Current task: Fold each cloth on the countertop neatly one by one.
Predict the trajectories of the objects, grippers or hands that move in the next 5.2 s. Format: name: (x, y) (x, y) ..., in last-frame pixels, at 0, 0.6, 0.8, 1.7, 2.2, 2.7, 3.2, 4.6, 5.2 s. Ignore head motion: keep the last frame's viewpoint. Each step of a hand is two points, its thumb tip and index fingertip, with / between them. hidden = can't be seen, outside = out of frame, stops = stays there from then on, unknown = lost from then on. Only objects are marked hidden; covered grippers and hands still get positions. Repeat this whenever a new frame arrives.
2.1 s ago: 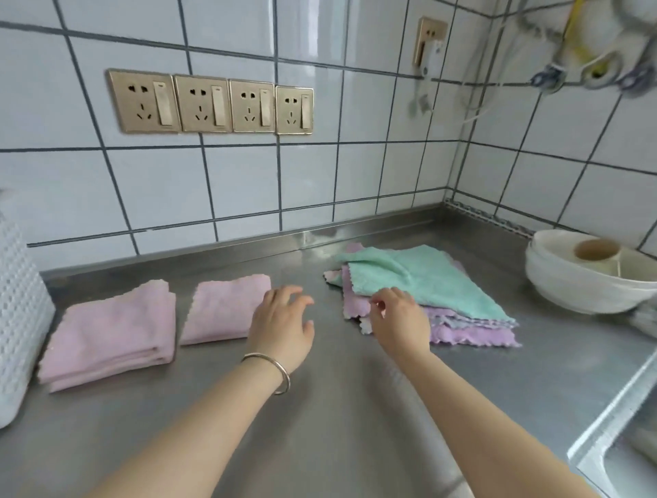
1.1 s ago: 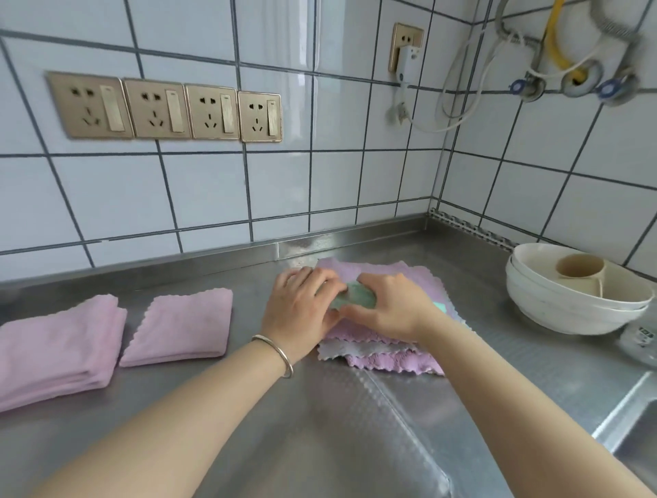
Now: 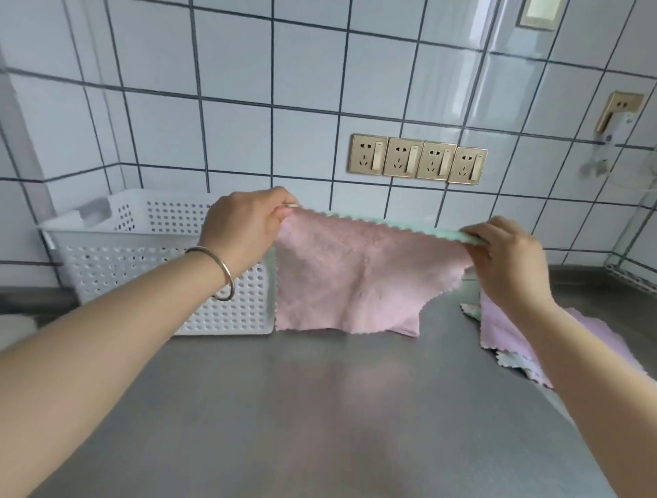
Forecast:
green and pink two-sided cloth: (359, 272) (350, 434) (355, 470) (360, 437) (372, 438) (373, 449) (310, 414) (384, 297) (389, 308)
left hand: (289, 199)/(293, 194) (242, 483)/outside outside (281, 370)/(271, 379) (376, 442)/(376, 394) (389, 406)/(379, 392) (295, 371)/(303, 375) (363, 284)/(349, 280) (368, 300)/(355, 295)
right hand: (468, 240)/(465, 231) (460, 496)/(439, 482) outside (440, 401)/(443, 424) (457, 450)/(476, 436) (448, 429)/(446, 385) (352, 459)/(330, 408) (410, 304)/(419, 326) (414, 317)/(417, 328)

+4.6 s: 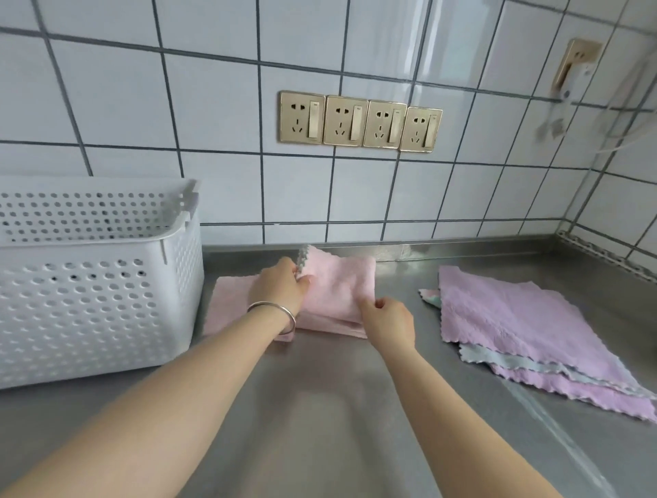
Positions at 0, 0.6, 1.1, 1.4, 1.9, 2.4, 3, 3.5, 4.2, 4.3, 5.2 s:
green and pink two-sided cloth: (335, 287) (345, 296) stops
purple and gray two-sided cloth: (524, 323) (524, 323) (524, 323) (526, 316) (533, 319) (463, 253) (304, 322) (285, 475) (302, 429) (301, 423) (311, 420)
left hand: (309, 273)/(294, 270) (321, 289)/(306, 284) (335, 297)/(330, 268) (445, 334)/(444, 318) (461, 291)/(471, 285) (415, 167)/(417, 159) (121, 317)/(144, 312) outside (170, 380)/(167, 411) (174, 375)/(175, 394) (326, 469)/(329, 403)
right hand: (365, 294)/(377, 321) (374, 304)/(378, 315) (413, 296)/(413, 290) (472, 357)/(476, 345) (501, 329)/(505, 326) (580, 232)/(572, 223) (425, 319)/(399, 309) outside (397, 402)/(396, 423) (392, 396)/(388, 413) (391, 473)/(421, 433)

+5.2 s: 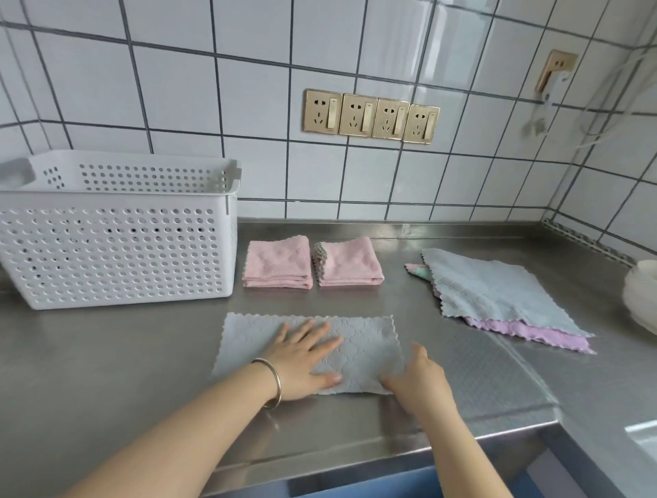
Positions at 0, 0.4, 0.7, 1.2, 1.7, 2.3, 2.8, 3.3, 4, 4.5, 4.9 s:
purple and gray two-sided cloth: (323, 354) (296, 368) (293, 343) (252, 362) (241, 377) (268, 299) (279, 230) (286, 234) (276, 257) stops
gray and purple two-sided cloth: (493, 291) (493, 291) (493, 291) (493, 291) (493, 291) (493, 291) (493, 291) (493, 291) (507, 281) (506, 270) (493, 269)
left hand: (337, 374)/(340, 333) (346, 341)/(344, 341) (301, 324)/(302, 334) (234, 336)/(233, 296) (232, 357)/(202, 353) (261, 305)/(243, 310) (266, 246)/(261, 234) (282, 247)/(279, 227) (463, 311)/(463, 301) (460, 258)/(460, 261) (461, 237)/(465, 240)
right hand: (386, 375)/(410, 354) (378, 367)/(373, 353) (309, 377)/(293, 355) (311, 401)/(281, 358) (292, 368)/(298, 351) (309, 315)/(317, 329) (306, 249)/(311, 253) (309, 251)/(320, 245) (468, 318)/(473, 317) (489, 279)/(495, 282) (533, 288)/(522, 283)

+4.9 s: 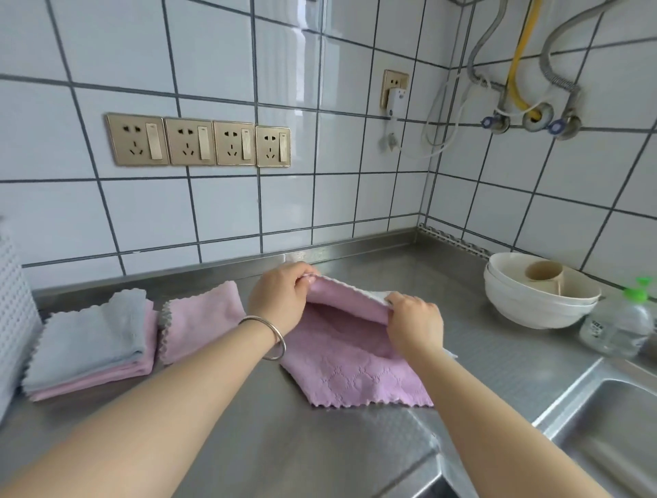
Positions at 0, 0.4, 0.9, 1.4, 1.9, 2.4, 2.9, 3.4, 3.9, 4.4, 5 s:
gray and purple two-sided cloth: (349, 303) (319, 265) (163, 297) outside outside outside (169, 497) outside outside outside outside
left hand: (309, 273)/(317, 274) (187, 186)/(198, 190) outside outside outside outside outside outside/(150, 476) outside/(142, 473) outside/(2, 474) outside
right hand: (398, 310)/(389, 305) (399, 217)/(391, 202) (257, 226)/(240, 214) outside outside (233, 434)/(247, 455) (232, 427)/(252, 426) outside/(272, 456) outside outside outside

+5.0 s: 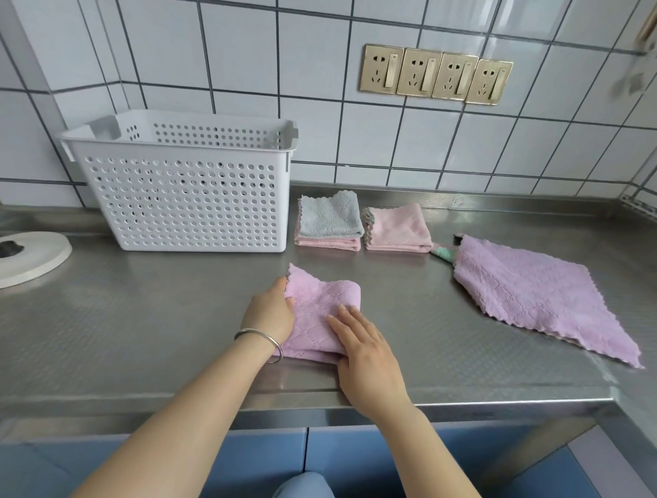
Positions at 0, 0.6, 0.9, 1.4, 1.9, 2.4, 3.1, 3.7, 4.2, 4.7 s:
gray and purple two-sided cloth: (318, 316) (315, 322) (328, 306) (403, 201) (396, 217) stops
purple and gray two-sided cloth: (539, 294) (539, 294) (539, 294) (539, 294) (539, 294) (530, 286) (549, 270) (531, 199) (397, 225) (351, 340)
left hand: (288, 295)/(285, 278) (280, 314)/(262, 325) (297, 295)/(287, 306) (379, 199)/(385, 189) (382, 220)/(381, 217) (488, 308)/(482, 292) (506, 252)/(515, 252) (476, 112)/(484, 112) (311, 191)/(328, 197) (251, 377)/(287, 362)
right hand: (350, 355)/(328, 323) (353, 331)/(361, 349) (365, 318)/(371, 336) (433, 205)/(429, 214) (422, 230)/(429, 225) (502, 326)/(501, 321) (587, 316)/(575, 309) outside/(652, 137) (487, 226)/(470, 214) (462, 398)/(425, 378)

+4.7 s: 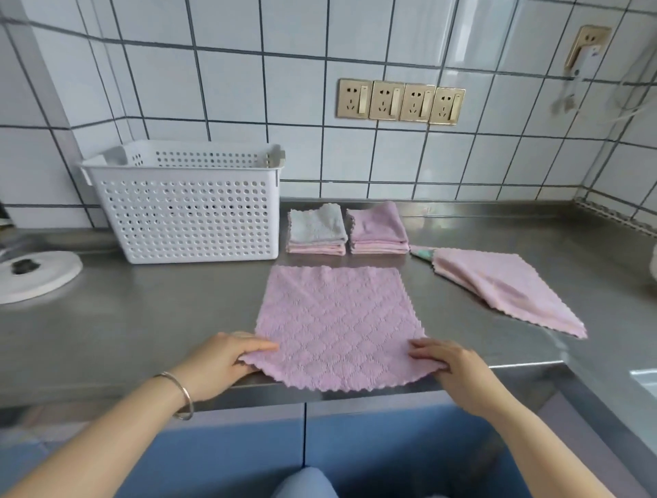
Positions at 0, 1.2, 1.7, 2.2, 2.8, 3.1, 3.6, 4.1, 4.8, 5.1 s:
purple and gray two-sided cloth: (339, 327) (332, 318) (326, 318) (332, 320) (332, 321) (317, 295) (290, 316) (290, 320) (303, 293) (328, 215)
left hand: (252, 361)/(283, 346) (255, 291)/(250, 308) (293, 299)/(274, 272) (333, 333)/(318, 300) (353, 311)/(342, 294) (314, 278)/(314, 292) (269, 292)/(262, 290) (240, 301)/(238, 298) (263, 285)/(262, 299) (292, 211)/(294, 215)
right hand: (436, 368)/(404, 355) (397, 292)/(399, 305) (375, 286)/(383, 274) (377, 323)/(390, 301) (396, 317)/(398, 279) (318, 329)/(304, 314) (326, 351)/(302, 318) (341, 314)/(333, 303) (335, 291)/(343, 305) (357, 216)/(362, 228)

